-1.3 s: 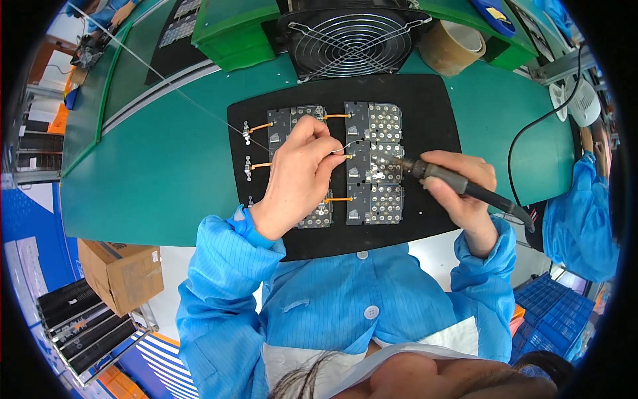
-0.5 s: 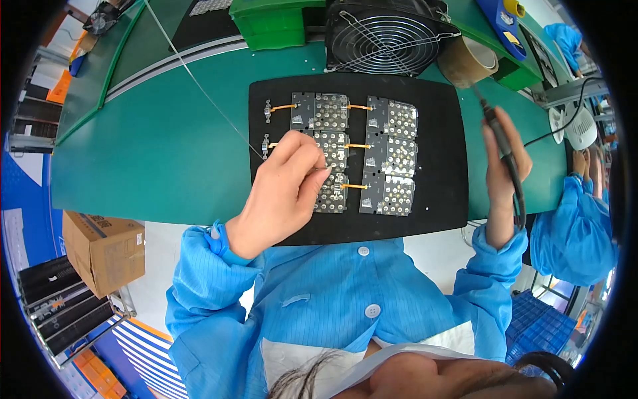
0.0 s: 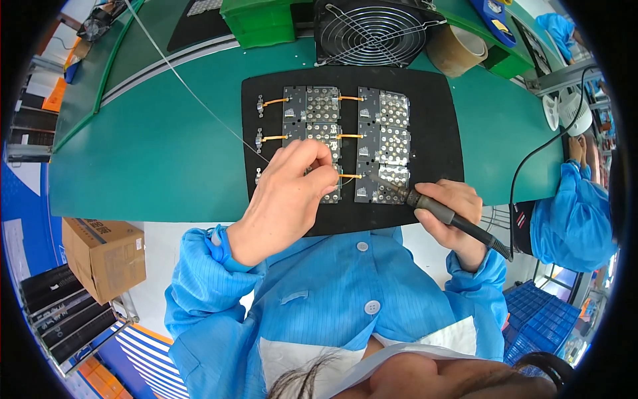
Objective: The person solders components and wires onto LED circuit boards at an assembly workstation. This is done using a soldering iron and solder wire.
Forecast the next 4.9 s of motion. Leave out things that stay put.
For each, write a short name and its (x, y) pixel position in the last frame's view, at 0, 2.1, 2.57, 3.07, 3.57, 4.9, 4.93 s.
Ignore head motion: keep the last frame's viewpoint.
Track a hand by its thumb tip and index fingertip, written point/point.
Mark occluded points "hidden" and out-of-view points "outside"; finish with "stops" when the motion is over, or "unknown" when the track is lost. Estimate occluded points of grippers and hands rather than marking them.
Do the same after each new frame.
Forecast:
soldering iron: (439, 209) (434, 210) (434, 208) (434, 206) hidden (494, 99) (494, 100)
solder wire: (209, 110) (230, 83) (231, 88) (229, 93) (229, 94) (124, 120) (123, 122)
left hand: (325, 189)/(329, 182) (343, 178)/(345, 170) (345, 179)/(345, 171) (344, 178)/(345, 172) (344, 178)/(345, 173) (234, 177)/(235, 172) (235, 177)/(233, 171)

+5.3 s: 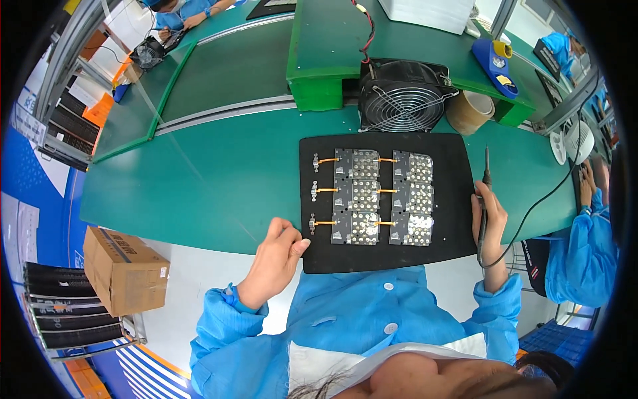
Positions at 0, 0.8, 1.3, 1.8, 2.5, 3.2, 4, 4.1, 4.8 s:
soldering iron: (485, 195) (420, 226) (434, 220) (430, 219) (429, 220) (426, 225) (432, 216) (432, 216) (426, 224)
solder wire: (155, 112) (113, 147) (95, 164) (123, 118) (186, 70) (173, 84) hidden hidden hidden
black tray with six circuit boards: (387, 201) (305, 196) (216, 175) (193, 87) (261, 60) (272, 57) stops
black tray with six circuit boards: hidden outside outside outside outside outside outside outside (173, 94)
left hand: (303, 240)/(296, 240) (225, 231)/(233, 212) (156, 215)/(162, 201) (158, 116)/(159, 113) (233, 78)/(243, 80) (219, 112)/(235, 114) (143, 175)/(148, 175) (141, 168)/(147, 167) (146, 142)/(149, 141)
right hand: (477, 196)/(479, 182) (405, 227)/(407, 211) (419, 221)/(422, 206) (418, 223)/(420, 206) (416, 225)/(419, 207) (409, 224)/(416, 205) (419, 220)/(421, 204) (420, 221)/(422, 205) (411, 223)/(417, 204)

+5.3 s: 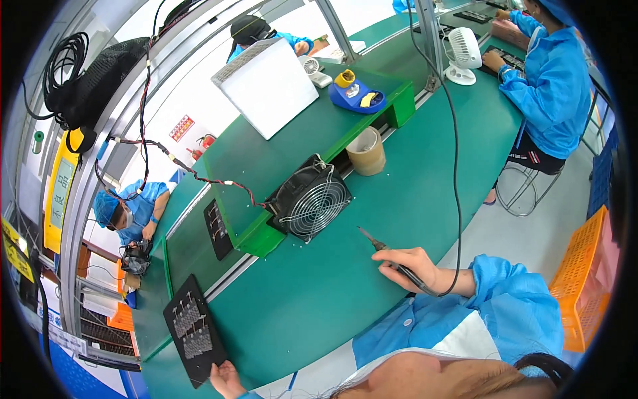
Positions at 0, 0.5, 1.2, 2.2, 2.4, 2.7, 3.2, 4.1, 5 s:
soldering iron: (396, 262) (388, 269) (377, 281) (438, 219) (422, 208) (420, 221) (402, 283) (345, 247) (348, 249)
solder wire: hidden (179, 340) (227, 322) (207, 313) (205, 314) (201, 335) (267, 282) (199, 322) (211, 323)
black tray with six circuit boards: (194, 330) (278, 344) (310, 331) (367, 279) (361, 275) (358, 274) (362, 278) stops
left hand: (208, 365)/(211, 362) (309, 351)/(314, 342) (379, 344)/(400, 337) (300, 340)/(303, 343) (303, 344)/(309, 344) (308, 339)/(309, 335) (399, 316)/(404, 300) (279, 302)/(276, 300) (284, 296)/(281, 293)
right hand: (385, 271)/(377, 258) (377, 282)/(370, 263) (367, 298)/(355, 275) (432, 224)/(424, 211) (418, 217)/(408, 204) (415, 245)/(404, 222) (408, 317)/(384, 297) (343, 264)/(328, 245) (346, 263)/(333, 249)

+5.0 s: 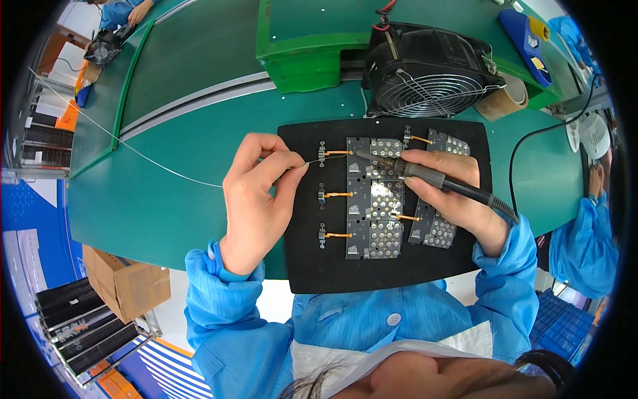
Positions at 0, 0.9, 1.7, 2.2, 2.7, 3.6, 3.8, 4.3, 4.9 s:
soldering iron: (426, 175) (426, 174) (428, 175) (428, 172) (430, 172) (431, 171) (436, 171) (524, 188) (533, 145)
solder wire: (159, 166) (167, 152) (194, 151) (195, 150) (195, 149) (195, 148) (196, 149) (160, 187) (157, 180)
left hand: (297, 169)/(298, 163) (308, 164)/(309, 157) (340, 155)/(339, 148) (340, 154)/(337, 148) (340, 154)/(338, 149) (339, 152)/(339, 147) (339, 153)/(339, 147) (283, 163)/(283, 159) (268, 183)/(268, 180)
right hand: (409, 186)/(406, 156) (408, 186)/(406, 157) (411, 185)/(407, 155) (410, 185)/(408, 154) (411, 184)/(409, 152) (412, 184)/(409, 154) (417, 182)/(415, 154) (519, 191)/(517, 168) (524, 139)/(534, 122)

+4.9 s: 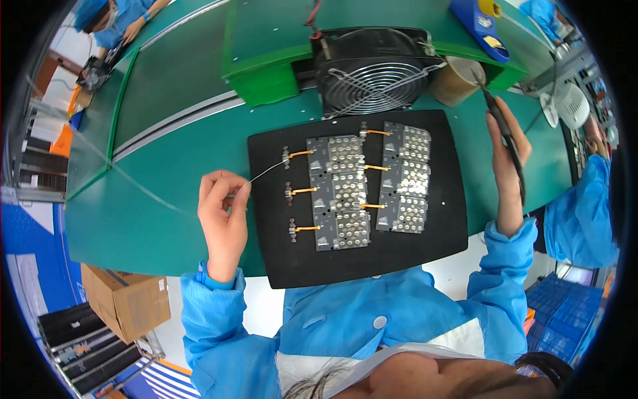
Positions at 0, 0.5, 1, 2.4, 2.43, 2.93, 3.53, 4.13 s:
soldering iron: (499, 122) (388, 164) (384, 166) (386, 163) (386, 163) (424, 170) (501, 119) (387, 202)
solder wire: (145, 190) (167, 157) (170, 156) (184, 150) (184, 150) (173, 148) (158, 179) (168, 193)
left hand: (242, 188)/(242, 186) (271, 169)/(273, 164) (277, 169)/(277, 164) (304, 158)/(301, 151) (304, 158)/(301, 151) (301, 157)/(297, 149) (264, 202)/(262, 199) (282, 211)/(281, 207)
right hand: (489, 118)/(496, 99) (371, 176)/(367, 147) (369, 178)/(363, 150) (368, 179)/(366, 149) (368, 179)/(366, 148) (408, 181)/(404, 153) (490, 118)/(498, 101) (371, 216)/(367, 186)

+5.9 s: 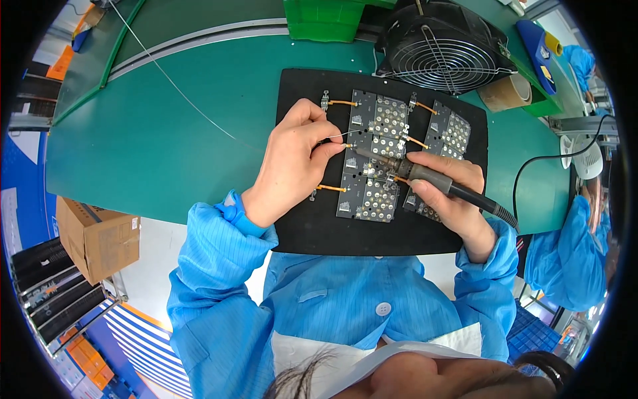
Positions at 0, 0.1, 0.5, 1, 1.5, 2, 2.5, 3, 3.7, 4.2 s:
soldering iron: (430, 177) (431, 177) (432, 176) (431, 178) (512, 187) (532, 138) (418, 229) (417, 227) (418, 226) (421, 223)
solder wire: (191, 104) (194, 104) (192, 104) (192, 106) (325, 123) (168, 117) (221, 121) (228, 120) (224, 119) (224, 127)
left hand: (335, 146)/(337, 139) (335, 146)/(337, 139) (335, 145)/(337, 138) (335, 146)/(337, 138) (308, 133)/(304, 131) (286, 173)/(281, 172) (311, 195)/(313, 192) (322, 190)/(322, 187) (329, 187)/(330, 177) (330, 185)/(330, 177)
right hand: (410, 188)/(412, 157) (411, 187)/(412, 156) (410, 186)/(411, 153) (411, 188)/(412, 157) (503, 189)/(504, 166) (521, 131)/(531, 119) (396, 229)/(401, 204) stops

